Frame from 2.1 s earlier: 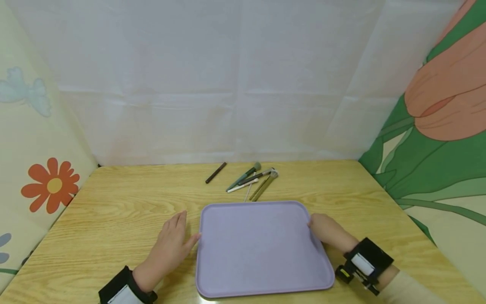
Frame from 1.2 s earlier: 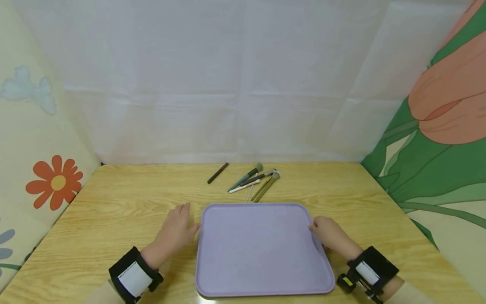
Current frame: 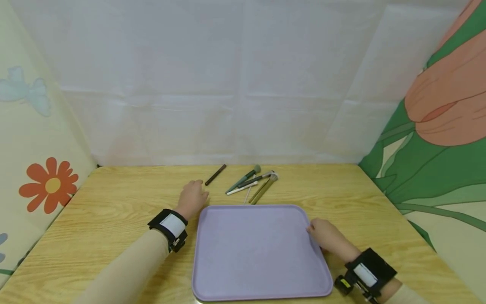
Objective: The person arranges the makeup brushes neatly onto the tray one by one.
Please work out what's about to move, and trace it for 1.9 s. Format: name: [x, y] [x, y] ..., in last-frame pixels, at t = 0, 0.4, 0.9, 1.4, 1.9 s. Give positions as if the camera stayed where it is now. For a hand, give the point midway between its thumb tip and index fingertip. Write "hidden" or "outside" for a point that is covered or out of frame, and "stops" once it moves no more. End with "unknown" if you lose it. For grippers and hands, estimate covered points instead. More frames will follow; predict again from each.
left hand: [214, 188] [216, 184] [219, 180] [222, 179] [224, 178]

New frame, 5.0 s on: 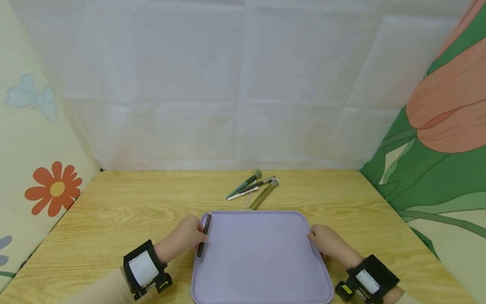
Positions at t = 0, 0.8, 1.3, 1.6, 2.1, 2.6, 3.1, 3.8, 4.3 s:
dark brown makeup pencil: [204, 235] [203, 240] [202, 243] [202, 245] stops

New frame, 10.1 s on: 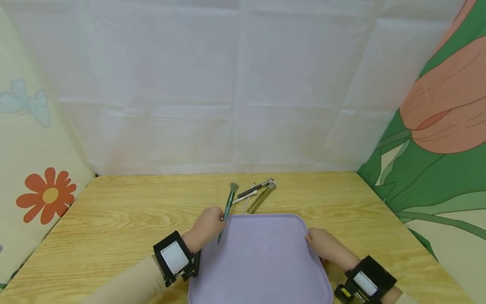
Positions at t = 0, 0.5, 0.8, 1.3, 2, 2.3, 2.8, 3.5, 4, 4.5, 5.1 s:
green makeup brush: [227, 213] [223, 220] [222, 227] [220, 238] [216, 250] [216, 252] stops
left hand: [235, 226] [232, 233] [231, 239] [228, 248] [226, 262] [227, 265] [227, 265] [226, 259] [229, 245] [231, 236] [232, 218]

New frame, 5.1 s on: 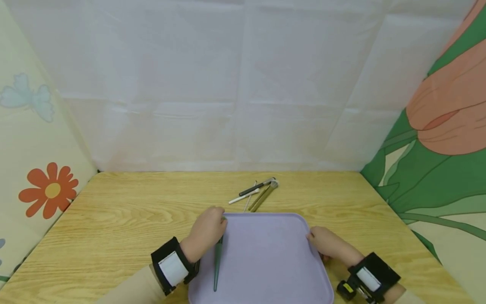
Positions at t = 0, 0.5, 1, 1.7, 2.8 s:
left hand: [233, 217] [236, 212] [237, 207] [239, 203] unknown

